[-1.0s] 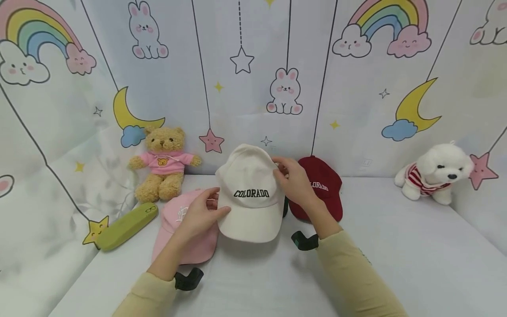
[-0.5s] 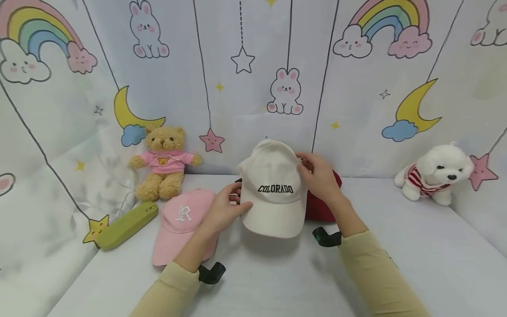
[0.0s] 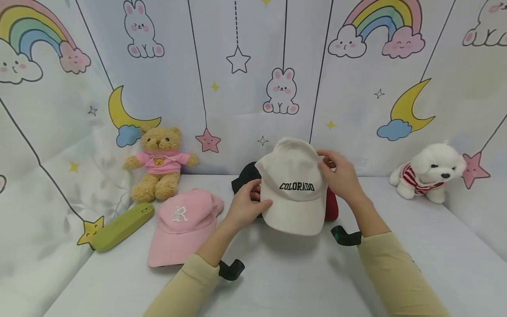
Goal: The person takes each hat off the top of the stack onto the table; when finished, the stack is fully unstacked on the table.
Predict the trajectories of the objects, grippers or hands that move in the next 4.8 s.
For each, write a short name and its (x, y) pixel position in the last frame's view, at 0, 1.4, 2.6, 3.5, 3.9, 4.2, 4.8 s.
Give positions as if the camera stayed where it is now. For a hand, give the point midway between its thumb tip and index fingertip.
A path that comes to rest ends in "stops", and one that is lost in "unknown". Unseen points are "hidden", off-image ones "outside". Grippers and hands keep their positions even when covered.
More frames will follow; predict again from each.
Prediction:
cream Colorado cap: (294, 187) (359, 179) (369, 197) (367, 198) stops
left hand: (268, 191) (338, 188) (356, 201) (346, 195) (337, 193) (332, 194) (320, 200)
right hand: (320, 158) (389, 150) (394, 172) (381, 170) (374, 183) (371, 191) (369, 193)

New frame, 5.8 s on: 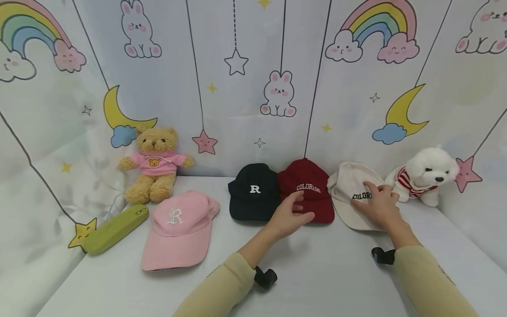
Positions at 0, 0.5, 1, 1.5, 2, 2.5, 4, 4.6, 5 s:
left hand: (311, 204) (300, 202) (283, 200) (269, 199) (253, 198) (237, 198) (187, 201) (171, 206) (159, 209)
right hand: (362, 192) (360, 192) (353, 184) (343, 183) (324, 180) (308, 177) (260, 181) (244, 183) (235, 183)

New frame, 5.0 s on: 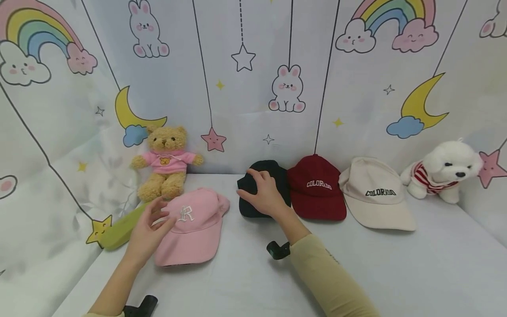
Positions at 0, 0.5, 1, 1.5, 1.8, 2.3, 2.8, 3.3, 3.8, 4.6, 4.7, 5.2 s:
pink cap with letter R: (190, 225) (190, 225) (190, 225) (190, 225) (190, 225) (188, 227) (189, 227) (189, 224) (194, 217) (202, 203) (203, 201) (206, 194)
left hand: (169, 207) (166, 214) (166, 222) (163, 225) (162, 226) (165, 230) (165, 233) (165, 231) (170, 225) (182, 209) (183, 207) (187, 200)
right hand: (244, 181) (233, 183) (222, 186) (215, 189) (210, 191) (208, 198) (208, 196) (210, 194) (215, 188) (222, 177) (223, 175) (226, 169)

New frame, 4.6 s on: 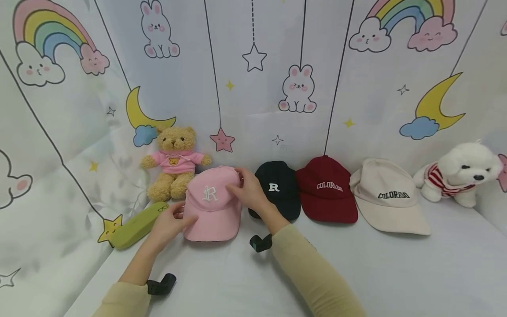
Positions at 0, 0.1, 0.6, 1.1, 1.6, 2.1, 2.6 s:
pink cap with letter R: (212, 204) (213, 202) (216, 195) (219, 193) (220, 194) (221, 195) hidden
left hand: (192, 210) (193, 208) (197, 201) (200, 198) stops
right hand: (232, 177) (232, 175) (235, 170) (239, 167) (239, 172) (240, 175) unknown

